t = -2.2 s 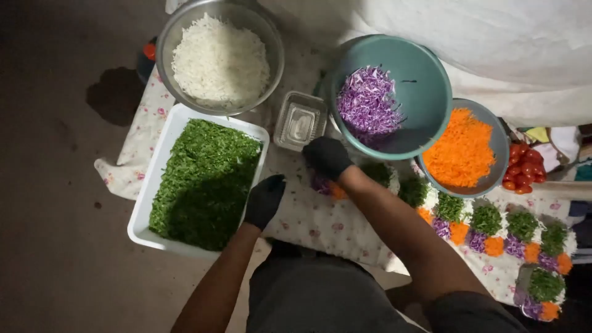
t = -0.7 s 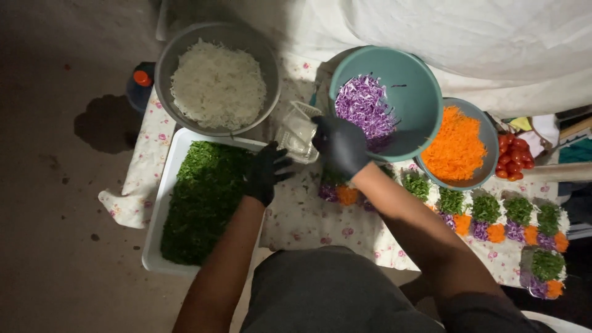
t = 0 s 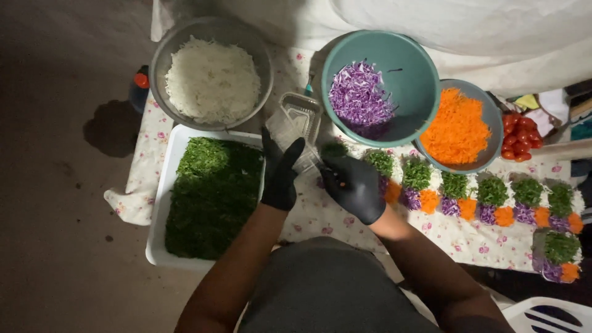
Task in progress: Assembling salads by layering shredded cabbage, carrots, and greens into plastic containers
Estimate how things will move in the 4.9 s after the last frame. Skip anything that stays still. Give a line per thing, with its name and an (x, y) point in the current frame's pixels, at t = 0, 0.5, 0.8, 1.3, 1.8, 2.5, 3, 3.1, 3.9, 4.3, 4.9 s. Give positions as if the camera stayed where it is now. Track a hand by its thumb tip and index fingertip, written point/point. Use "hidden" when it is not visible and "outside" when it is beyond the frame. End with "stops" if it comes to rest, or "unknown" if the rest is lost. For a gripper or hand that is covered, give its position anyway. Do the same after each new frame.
clear plastic container: (292, 142) (310, 145) (312, 156) (313, 160) (306, 154) (311, 141) (330, 142) (331, 142) (327, 143) stops
clear plastic container: (290, 142) (308, 146) (311, 157) (310, 161) (303, 154) (309, 141) (327, 141) (328, 142) (324, 142) stops
left hand: (301, 136)/(262, 124) (340, 143)/(278, 125) (347, 167)/(279, 144) (347, 181)/(281, 149) (334, 181)/(274, 134) (336, 168)/(284, 116) (357, 169)/(311, 119) (358, 168)/(312, 118) (353, 171)/(304, 119) (349, 173)/(307, 121) (347, 169)/(311, 123)
right hand: (324, 171)/(322, 162) (355, 175)/(355, 172) (362, 189)/(359, 182) (351, 198)/(347, 190) (329, 193)/(323, 182) (340, 183)/(334, 175) (349, 180)/(341, 175) (350, 180)/(344, 172) (346, 179)/(341, 170) stops

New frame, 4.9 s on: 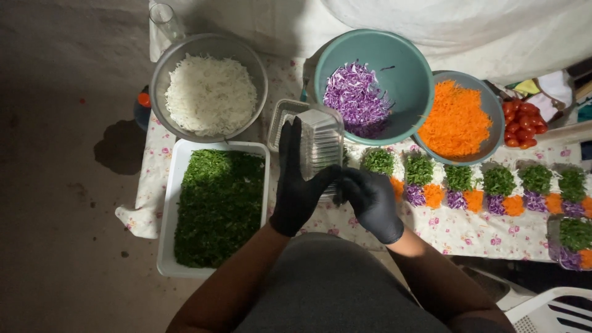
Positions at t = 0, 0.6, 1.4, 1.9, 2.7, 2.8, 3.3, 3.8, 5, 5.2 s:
clear plastic container: (318, 147) (318, 148) (318, 150) (315, 152) (365, 151) (357, 150) (320, 191) (314, 197) (357, 112) (357, 100)
clear plastic container: (315, 147) (314, 147) (311, 148) (305, 147) (290, 126) stops
handful of shredded purple cabbage: hidden hidden hidden hidden hidden hidden hidden hidden (399, 59) (364, 99)
left hand: (337, 168)/(298, 126) (340, 172)/(296, 126) (338, 173)/(292, 128) (336, 173)/(292, 131) (251, 129)/(240, 128) (261, 137)/(253, 133) (312, 192)/(302, 165) (291, 189)/(284, 183) (342, 102)/(327, 89) (337, 101)/(346, 109)
right hand: (335, 179)/(333, 169) (335, 180)/(331, 175) (336, 184)/(329, 178) (332, 181)/(329, 175) (391, 171)/(383, 172) (388, 184)/(380, 175) (370, 150)/(361, 141) (355, 119)/(356, 101) (388, 75)/(397, 52) (359, 93)/(367, 69)

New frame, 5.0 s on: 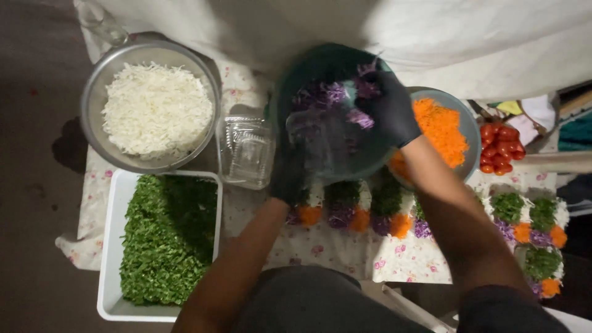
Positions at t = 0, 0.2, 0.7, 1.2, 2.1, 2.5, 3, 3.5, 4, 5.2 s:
clear plastic container: (317, 144) (321, 124) (324, 137) (327, 138) (326, 138) (313, 135) (274, 130) (271, 130) (272, 129) (312, 124)
handful of shredded purple cabbage: (366, 85) (324, 131) (315, 146) (315, 151) (317, 150) (307, 150) (271, 144) (269, 145) (272, 143) (304, 132)
left hand: (300, 134)/(284, 116) (299, 125)/(309, 134) (309, 125)/(302, 124) (319, 126)/(304, 121) (320, 120)/(301, 113) (314, 116)/(290, 108) (262, 115)/(242, 96) (265, 126)/(244, 104) (257, 121)/(237, 102) (291, 109)/(289, 104)
right hand: (353, 103)/(365, 76) (319, 125)/(329, 97) (312, 152)/(312, 121) (324, 157)/(313, 144) (303, 154)/(308, 137) (333, 111)/(338, 100) (321, 127)/(320, 113) (316, 153)/(306, 142) (302, 141)/(298, 129) (302, 141)/(291, 132)

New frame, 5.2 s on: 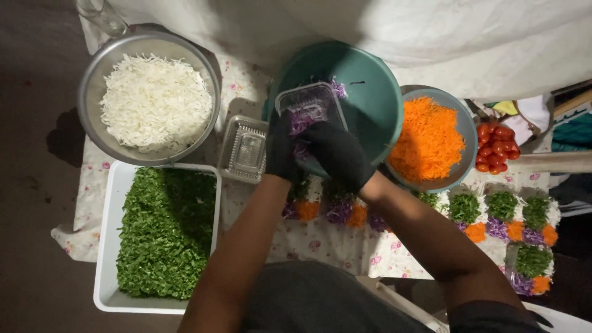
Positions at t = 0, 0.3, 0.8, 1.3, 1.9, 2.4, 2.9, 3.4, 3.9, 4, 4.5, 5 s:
clear plastic container: (312, 121) (312, 120) (307, 123) (264, 125) (265, 129) (304, 130) (300, 132) (292, 139) (315, 147) (321, 144) (344, 136) (351, 132)
handful of shredded purple cabbage: (303, 130) (308, 134) (307, 138) (264, 142) (266, 144) (301, 140) (301, 141) (291, 151) (312, 158) (319, 156) (341, 145) (349, 141)
left hand: (291, 105)/(289, 101) (313, 103)/(286, 96) (308, 102)/(280, 96) (247, 115)/(224, 105) (251, 117)/(227, 109) (279, 116)/(282, 109) (277, 121)/(286, 116) (279, 126)/(266, 111) (292, 136)/(282, 118) (303, 134)/(292, 115) (326, 119)/(326, 112) (335, 110)/(334, 111)
right hand: (301, 137)/(291, 129) (304, 152)/(301, 136) (350, 122)/(352, 112) (312, 112)/(319, 93) (310, 107)/(320, 98) (365, 96)/(371, 91) (347, 102)/(352, 110) (420, 107)/(420, 107) (386, 141)/(391, 127) (386, 137)/(392, 128) (397, 143)/(395, 132) (427, 145)/(436, 130)

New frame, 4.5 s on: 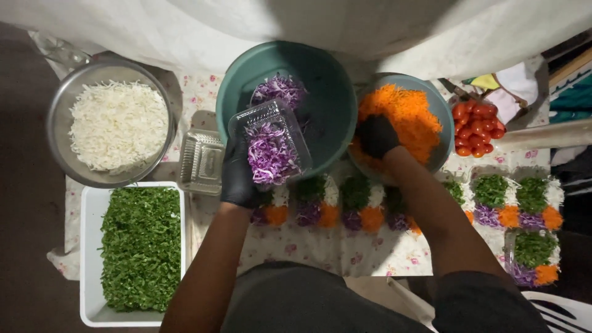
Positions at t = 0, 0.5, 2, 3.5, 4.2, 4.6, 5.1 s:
clear plastic container: (271, 143) (273, 140) (311, 136) (299, 137) (304, 148) (293, 166) (213, 200)
handful of shredded purple cabbage: (270, 154) (272, 150) (304, 147) (293, 150) (296, 160) (282, 172) (205, 213)
handful of grated carrot: hidden (412, 132) (315, 152) (316, 143) (323, 159) (310, 172) (229, 207)
left hand: (244, 130)/(251, 122) (244, 121)/(255, 120) (294, 121)/(286, 114) (277, 122)/(278, 115) (285, 128)/(285, 120) (262, 152)/(259, 147) (180, 196)/(175, 183)
right hand: (362, 137)/(360, 127) (395, 136)/(404, 119) (325, 165)/(306, 134) (335, 153)/(317, 144) (330, 145)/(328, 139) (305, 155)/(307, 139) (215, 141)/(209, 133)

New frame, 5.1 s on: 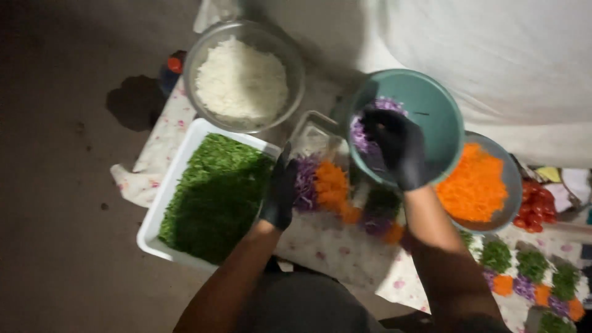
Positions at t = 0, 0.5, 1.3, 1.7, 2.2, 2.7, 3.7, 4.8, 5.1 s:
clear plastic container: (319, 173) (212, 166) (224, 124) (248, 116) (253, 116) (223, 133) (252, 115) (239, 112) (241, 114)
handful of shredded purple cabbage: (306, 182) (200, 175) (216, 131) (238, 124) (242, 125) (212, 144) (243, 125) (229, 126) (231, 126)
handful of grated carrot: (331, 185) (227, 175) (238, 130) (259, 128) (267, 126) (237, 140) (265, 123) (254, 122) (256, 124)
handful of shredded white cabbage: hidden hidden (269, 67) (240, 94) (253, 98) (222, 112) (247, 98) (240, 96) (241, 96)
left hand: (298, 157)/(285, 145) (177, 154)/(176, 148) (197, 109)/(195, 98) (219, 91)/(213, 83) (236, 86)/(231, 83) (200, 110)/(193, 109) (231, 85)/(225, 88) (213, 87)/(209, 82) (214, 83)/(210, 85)
right hand: (376, 122)/(371, 113) (248, 97)/(258, 76) (267, 77)/(266, 63) (240, 106)/(235, 85) (263, 91)/(259, 85) (252, 111)/(251, 73) (247, 96)/(249, 75) (266, 63)/(270, 57) (247, 67)/(251, 55)

